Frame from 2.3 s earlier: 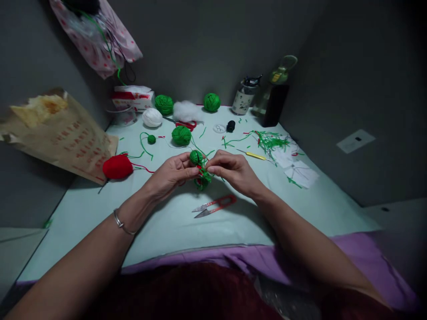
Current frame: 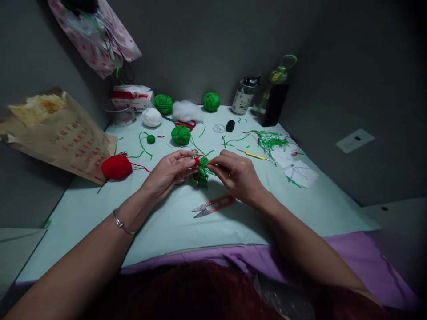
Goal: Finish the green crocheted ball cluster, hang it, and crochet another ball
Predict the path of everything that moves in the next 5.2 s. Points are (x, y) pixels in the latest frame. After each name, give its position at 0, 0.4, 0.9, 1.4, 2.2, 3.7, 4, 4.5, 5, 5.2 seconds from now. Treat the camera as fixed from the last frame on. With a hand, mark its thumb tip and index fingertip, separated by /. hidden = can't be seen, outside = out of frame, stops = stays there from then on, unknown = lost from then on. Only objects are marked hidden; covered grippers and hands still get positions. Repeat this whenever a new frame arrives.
green crocheted ball cluster: (201, 172) (201, 173) (200, 172) (199, 174) (209, 186) (197, 181) (197, 180) (196, 179) (198, 182) (198, 182)
red-handled thread snips: (214, 206) (214, 206) (214, 206) (214, 206) (214, 206) (214, 206) (213, 199) (216, 155) (210, 163) (210, 164)
left hand: (198, 160)/(197, 156) (198, 160)/(196, 156) (201, 164)/(198, 157) (202, 166)/(196, 157) (210, 179)/(205, 171) (198, 164)/(200, 158) (197, 164)/(199, 153) (196, 165)/(199, 151) (202, 169)/(206, 154) (201, 169)/(205, 152)
right hand: (210, 166)/(209, 170) (210, 167)/(209, 172) (209, 168)/(206, 172) (203, 167)/(205, 171) (207, 165)/(208, 168) (223, 182)/(222, 181) (219, 206)/(215, 206) (219, 159)/(217, 171) (214, 161)/(210, 174) (213, 162)/(213, 175)

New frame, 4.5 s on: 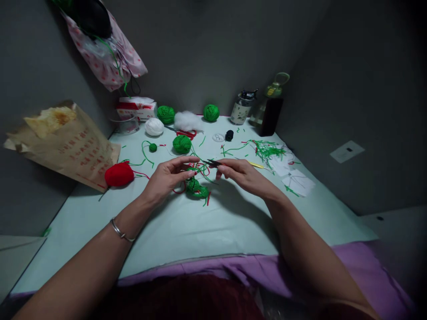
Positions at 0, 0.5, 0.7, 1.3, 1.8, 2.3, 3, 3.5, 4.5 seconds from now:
green crocheted ball cluster: (197, 188) (198, 190) (198, 191) (199, 192) (194, 184) (191, 200) (185, 201) stops
red-handled thread snips: (216, 164) (210, 172) (210, 173) (207, 177) (212, 194) (203, 211) (207, 206) stops
small green crocheted ball: (153, 148) (153, 148) (153, 148) (153, 148) (153, 148) (153, 148) (153, 148) (153, 148) (205, 169)
left hand: (197, 174)/(199, 160) (202, 178)/(206, 163) (202, 178)/(205, 162) (203, 182)/(207, 165) (194, 171)/(195, 154) (190, 163)/(190, 150) (151, 146)/(150, 139) (155, 140)/(153, 142) (184, 146)/(193, 159)
right hand: (219, 169)/(217, 180) (214, 170)/(210, 183) (214, 171)/(213, 184) (208, 179)/(206, 183) (213, 206)/(206, 199) (193, 197)/(193, 199) (230, 175)/(224, 178) (221, 168)/(220, 170) (210, 167)/(214, 175)

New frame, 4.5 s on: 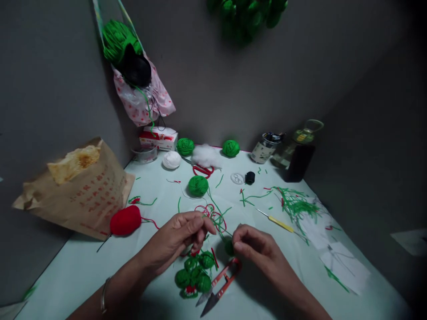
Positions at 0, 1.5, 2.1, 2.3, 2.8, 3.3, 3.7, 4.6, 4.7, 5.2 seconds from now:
small green crocheted ball: (230, 248) (212, 305) (203, 257) (195, 264) (195, 264) (195, 264) hidden hidden hidden hidden
small red and green crocheted piece: (135, 201) hidden hidden hidden hidden (205, 211) (214, 273) hidden hidden hidden
left hand: (207, 217)/(216, 235) (221, 234)/(230, 234) (193, 215)/(190, 213) (156, 203)/(153, 200) (158, 202)/(154, 199) (190, 195)/(183, 196) (223, 241)/(217, 247) (232, 244)/(236, 256) (228, 241)/(231, 244) (225, 248)/(234, 239)
right hand: (234, 243)/(237, 252) (245, 241)/(245, 240) (256, 243)/(258, 241) (252, 245)/(253, 244) (254, 242)/(255, 245) (249, 244)/(246, 245) (245, 252)/(244, 245) (234, 256)/(226, 254) (232, 258)/(224, 252) (234, 258)/(232, 261)

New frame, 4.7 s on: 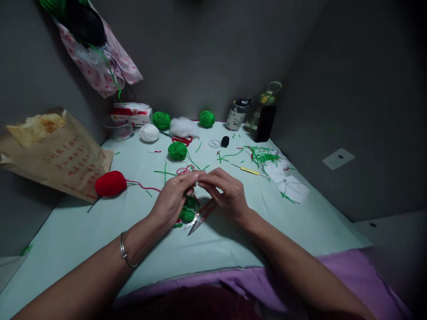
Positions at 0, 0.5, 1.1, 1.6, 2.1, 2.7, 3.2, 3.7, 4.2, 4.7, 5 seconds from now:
left hand: (199, 173)/(203, 178) (197, 179)/(205, 174) (199, 183)/(210, 175) (200, 184)/(210, 174) (198, 183)/(208, 175) stops
right hand: (202, 182)/(195, 180) (201, 178)/(203, 185) (201, 180)/(202, 187) (202, 177)/(206, 187) (200, 179)/(206, 187) (204, 176)/(208, 185) (204, 179)/(200, 179) stops

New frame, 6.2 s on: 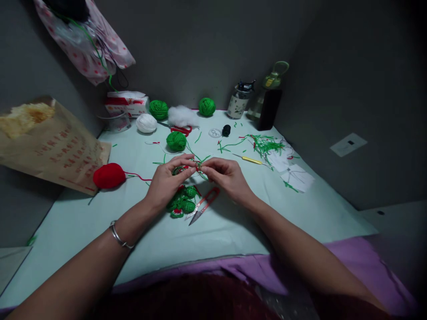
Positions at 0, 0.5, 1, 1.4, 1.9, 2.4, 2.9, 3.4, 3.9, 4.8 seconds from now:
green crocheted ball cluster: (181, 203) (181, 203) (181, 203) (181, 203) (181, 203) (181, 203) (181, 203) (181, 203) (181, 203) (185, 185)
small green crocheted ball: hidden hidden hidden hidden hidden hidden hidden (175, 180) (177, 181) (175, 159)
small red and green crocheted piece: (198, 167) (198, 167) (198, 167) (196, 169) (196, 168) (199, 173) (200, 179) (211, 177) (204, 174) hidden
left hand: (197, 169)/(197, 168) (197, 168)/(194, 169) (196, 167)/(195, 169) (193, 168)/(189, 170) (191, 165)/(186, 166) (204, 175)/(200, 157) (202, 183)/(204, 168) (188, 183)/(192, 179) (192, 187)/(193, 183) (187, 161)/(187, 150)
right hand: (200, 168)/(199, 172) (200, 172)/(196, 172) (201, 172)/(196, 173) (204, 170)/(201, 175) (203, 170)/(199, 170) (205, 165)/(207, 168) (213, 159)/(212, 161) (209, 161)/(212, 162) (211, 159)/(212, 160) (192, 182)/(193, 172)

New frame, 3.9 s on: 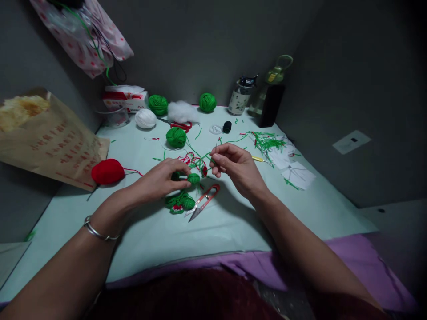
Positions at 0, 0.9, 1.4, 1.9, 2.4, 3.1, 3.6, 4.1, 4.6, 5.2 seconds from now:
green crocheted ball cluster: (180, 200) (185, 181) (184, 182) (196, 173) (192, 176) (201, 173) stops
small green crocheted ball: (177, 178) (175, 155) (163, 148) (167, 163) (175, 161) (187, 158) stops
small red and green crocheted piece: (204, 171) hidden hidden (174, 182) (177, 192) (185, 189) stops
left hand: (192, 183)/(193, 179) (187, 157)/(187, 146) (177, 150)/(175, 140) (191, 167)/(184, 163) (189, 179)/(186, 182) (194, 172)/(198, 166) (196, 174)/(200, 168) (197, 173)/(201, 168) (197, 174)/(200, 170) (198, 171)/(200, 171)
right hand: (212, 156)/(213, 156) (192, 178)/(193, 168) (190, 182)/(187, 176) (202, 170)/(196, 165) (199, 175)/(191, 171) (208, 164)/(210, 162) (202, 168)/(207, 168) (203, 167)/(207, 169) (205, 166)/(208, 168) (202, 168)/(204, 171)

